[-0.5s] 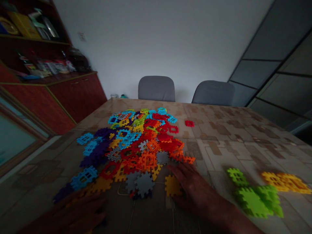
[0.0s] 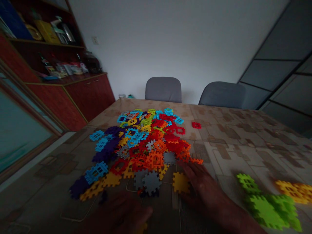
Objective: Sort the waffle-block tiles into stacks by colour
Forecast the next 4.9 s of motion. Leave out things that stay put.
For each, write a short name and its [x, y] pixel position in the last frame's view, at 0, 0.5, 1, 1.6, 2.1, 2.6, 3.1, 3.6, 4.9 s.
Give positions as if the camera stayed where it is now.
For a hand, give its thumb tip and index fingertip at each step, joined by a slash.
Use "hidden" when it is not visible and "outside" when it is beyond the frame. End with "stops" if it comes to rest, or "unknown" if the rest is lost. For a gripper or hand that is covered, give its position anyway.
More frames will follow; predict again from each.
solid yellow square tile: [181, 183] [158, 215] [160, 219] [176, 202] [178, 201] [178, 202] [169, 206] [176, 205] [181, 204]
solid yellow square tile: [112, 179] [112, 179] [112, 179] [113, 178] [158, 201] [178, 197] hidden hidden hidden
yellow window tile: [93, 190] [93, 190] [93, 190] [93, 190] [93, 190] [93, 190] [93, 190] [93, 188] [118, 198]
light blue window tile: [97, 172] hidden hidden [98, 173] [98, 169] [98, 169] [94, 165] stops
right hand: [186, 191]/[176, 164] [162, 226]/[154, 189] [165, 219]/[153, 193] [184, 223]/[166, 179] [190, 229]/[171, 173] [189, 221]/[171, 176] [181, 211]/[166, 180] [186, 208]/[171, 178] [193, 210]/[174, 178]

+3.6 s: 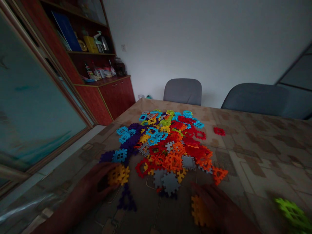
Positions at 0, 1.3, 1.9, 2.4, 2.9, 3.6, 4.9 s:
solid yellow square tile: [201, 212] [205, 213] [208, 211] [207, 211] [208, 211] [204, 215] [207, 212]
yellow window tile: [119, 175] [140, 190] [148, 190] [154, 209] [167, 232] [167, 222] hidden
left hand: [118, 184]/[119, 167] [137, 198]/[144, 168] [145, 201]/[149, 172] [150, 226]/[159, 187] outside/[185, 218] [150, 168]/[158, 157] unknown
right hand: [206, 219]/[191, 183] [214, 224]/[194, 183] [217, 223]/[196, 180] [219, 224]/[194, 181] [218, 227]/[196, 185] [201, 203]/[193, 203] [210, 209]/[199, 207]

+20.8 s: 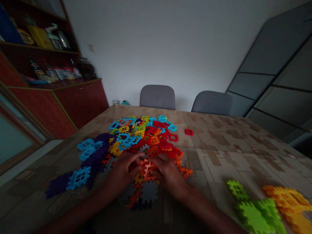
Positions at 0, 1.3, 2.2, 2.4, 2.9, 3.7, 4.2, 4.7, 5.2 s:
orange triangle tile: [186, 172] [186, 172] [186, 172] [182, 176] [176, 180] [177, 179] [178, 184] [176, 193] [178, 190]
orange square frame tile: [147, 169] [163, 221] [162, 222] [163, 220] [166, 222] [165, 222] [164, 225] [155, 231] [152, 229]
orange square frame tile: [150, 170] [179, 204] [165, 215] [163, 218] [169, 221] [164, 220] [165, 223] [156, 229] [152, 227]
left hand: [141, 164]/[144, 155] outside/[165, 208] outside/[158, 202] outside/[164, 204] [156, 231]/[163, 200] outside/[163, 199] outside/[170, 208] [151, 232]/[165, 213] [132, 166]/[135, 166]
right hand: [154, 172]/[146, 161] [187, 226]/[174, 197] [172, 214]/[167, 203] [187, 180]/[181, 170] [182, 202]/[177, 189] [176, 214]/[170, 191] [184, 191]/[178, 178] [185, 194]/[177, 186] [181, 192]/[176, 184]

